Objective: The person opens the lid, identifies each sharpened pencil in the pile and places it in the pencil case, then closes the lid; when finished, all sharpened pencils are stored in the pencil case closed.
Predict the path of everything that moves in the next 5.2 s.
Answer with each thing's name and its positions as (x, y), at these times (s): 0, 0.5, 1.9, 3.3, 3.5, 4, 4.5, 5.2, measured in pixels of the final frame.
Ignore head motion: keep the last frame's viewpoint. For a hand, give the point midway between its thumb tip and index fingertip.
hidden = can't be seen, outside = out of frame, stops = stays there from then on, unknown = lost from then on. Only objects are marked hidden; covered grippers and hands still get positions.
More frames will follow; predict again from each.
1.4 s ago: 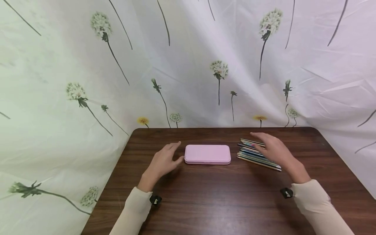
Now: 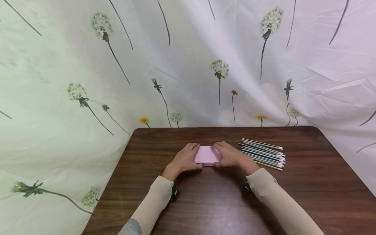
left hand: (193, 154) (193, 155) (183, 152) stops
right hand: (205, 156) (205, 158) (206, 148) (219, 134) (221, 132) (234, 129) (253, 136) (263, 155)

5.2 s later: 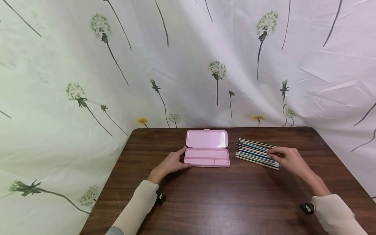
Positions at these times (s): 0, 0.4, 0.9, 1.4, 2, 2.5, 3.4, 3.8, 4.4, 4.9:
yellow pencil: (257, 163) (257, 163) (257, 163) (257, 164) (256, 163) (247, 152) (217, 149) (209, 150) (207, 156) (207, 156)
right hand: (260, 155) (259, 163) (259, 166) (258, 167) (258, 166) (247, 154) (216, 149) (210, 152) (207, 155) (208, 155)

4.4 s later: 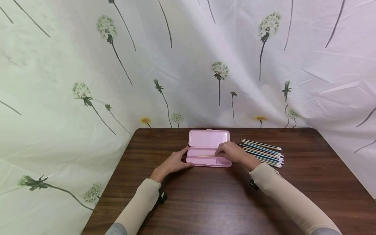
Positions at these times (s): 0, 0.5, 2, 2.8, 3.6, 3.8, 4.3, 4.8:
light blue pencil: hidden hidden (259, 161) (259, 161) (259, 162) (259, 161) (258, 159) (249, 150)
right hand: (209, 155) (210, 155) (257, 156) (263, 162) (262, 165) (263, 166) (262, 162) (254, 152)

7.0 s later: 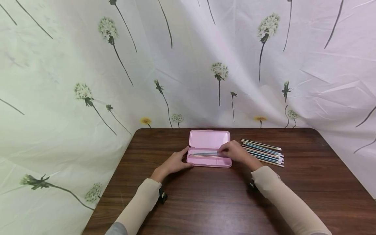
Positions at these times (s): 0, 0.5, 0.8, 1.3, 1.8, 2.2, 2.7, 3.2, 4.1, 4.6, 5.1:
teal pencil: hidden hidden hidden hidden (260, 156) (260, 156) (260, 156) (260, 158) (260, 156) (251, 147) (231, 141)
right hand: (211, 153) (212, 155) (214, 152) (230, 143) (253, 145) (263, 153) (264, 158) (263, 161) (264, 159) (255, 150) (237, 142)

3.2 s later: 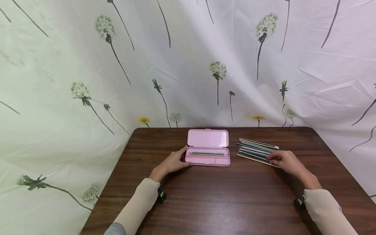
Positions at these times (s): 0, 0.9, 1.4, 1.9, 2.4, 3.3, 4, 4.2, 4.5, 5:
teal pencil: (258, 157) (258, 155) (249, 146) (230, 140) (215, 141) (210, 151) (209, 154) stops
right hand: (261, 160) (262, 158) (253, 149) (235, 141) (220, 141) (211, 149) (211, 152) (211, 153) (212, 152) (224, 142)

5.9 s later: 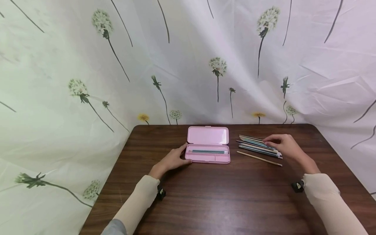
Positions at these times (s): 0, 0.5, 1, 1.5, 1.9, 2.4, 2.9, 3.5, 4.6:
pale blue pencil: (259, 149) (259, 149) (259, 150) (259, 150) (259, 150) (252, 144) (236, 138) (218, 138) (209, 148)
right hand: (257, 143) (262, 150) (262, 152) (262, 154) (262, 152) (257, 146) (241, 139) (223, 137) (210, 146)

